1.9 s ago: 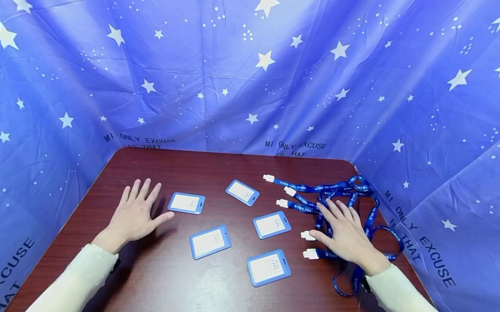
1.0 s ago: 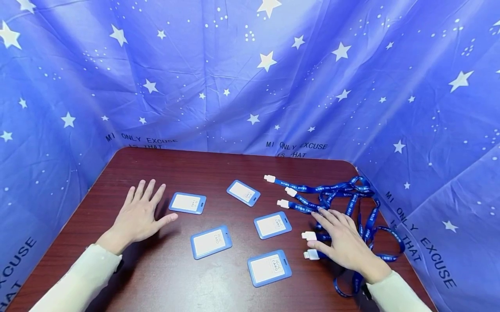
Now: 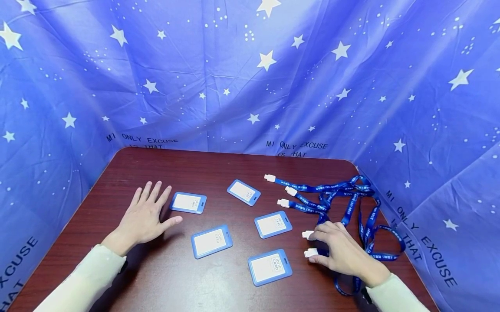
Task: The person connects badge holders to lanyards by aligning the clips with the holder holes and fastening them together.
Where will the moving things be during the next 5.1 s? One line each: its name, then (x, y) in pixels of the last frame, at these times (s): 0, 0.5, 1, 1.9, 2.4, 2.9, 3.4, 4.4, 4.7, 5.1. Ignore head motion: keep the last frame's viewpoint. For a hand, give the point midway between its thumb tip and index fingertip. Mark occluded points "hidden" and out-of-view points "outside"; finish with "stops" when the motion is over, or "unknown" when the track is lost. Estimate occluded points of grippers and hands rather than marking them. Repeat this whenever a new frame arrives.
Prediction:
left hand: (179, 203) (184, 206) (188, 209) (199, 218) (207, 221) (214, 226) (223, 232) (243, 247) (247, 254) (252, 257)

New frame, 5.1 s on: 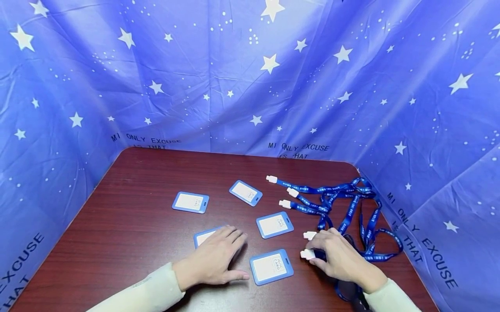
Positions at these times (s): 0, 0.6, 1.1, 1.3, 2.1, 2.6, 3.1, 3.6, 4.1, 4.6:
blue lanyard with white clip: (314, 254) (313, 254) (313, 254) (313, 254) (312, 254) (312, 255) (310, 257) (309, 259) (307, 262) (306, 264)
left hand: (254, 256) (261, 262) (266, 271) (268, 271) stops
right hand: (314, 257) (313, 257) (313, 257) (313, 257) (313, 257) (312, 258) (311, 261) (309, 264) (306, 266) (305, 268)

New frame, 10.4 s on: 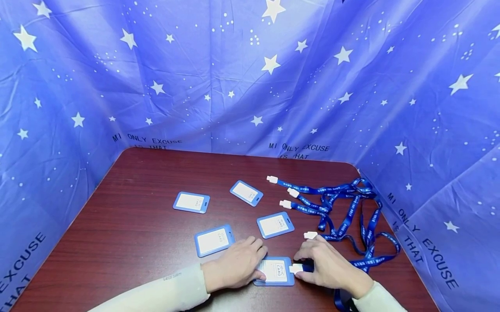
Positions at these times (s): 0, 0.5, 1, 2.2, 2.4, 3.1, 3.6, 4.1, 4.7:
left hand: (273, 266) (268, 258) (262, 248) (240, 237) (238, 237) (232, 237) (230, 238) (227, 238) (220, 237)
right hand: (300, 270) (303, 266) (304, 254) (313, 238) (314, 238) stops

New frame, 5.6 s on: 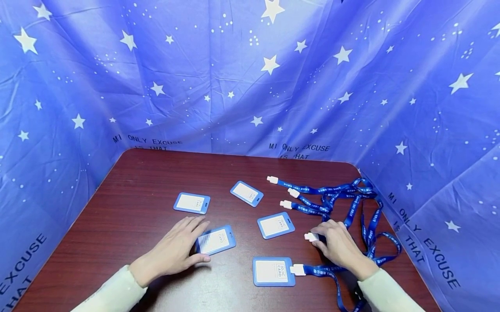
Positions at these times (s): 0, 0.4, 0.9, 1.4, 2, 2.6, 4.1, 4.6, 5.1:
blue lanyard with white clip: (318, 237) (317, 238) (313, 239) (309, 241) (304, 243) (299, 243) (293, 241) stops
right hand: (318, 237) (317, 239) (313, 240) (310, 243) (304, 245) (299, 245) (292, 242) stops

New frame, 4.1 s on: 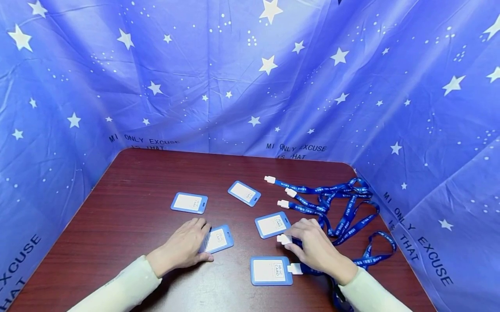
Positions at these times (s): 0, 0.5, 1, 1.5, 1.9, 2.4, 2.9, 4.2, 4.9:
blue lanyard with white clip: (291, 240) (290, 241) (288, 241) (287, 241) (286, 242) (286, 243) (283, 244) (276, 245) (272, 244)
right hand: (290, 241) (289, 243) (288, 243) (287, 243) (286, 244) (284, 244) (282, 245) (276, 245) (271, 245)

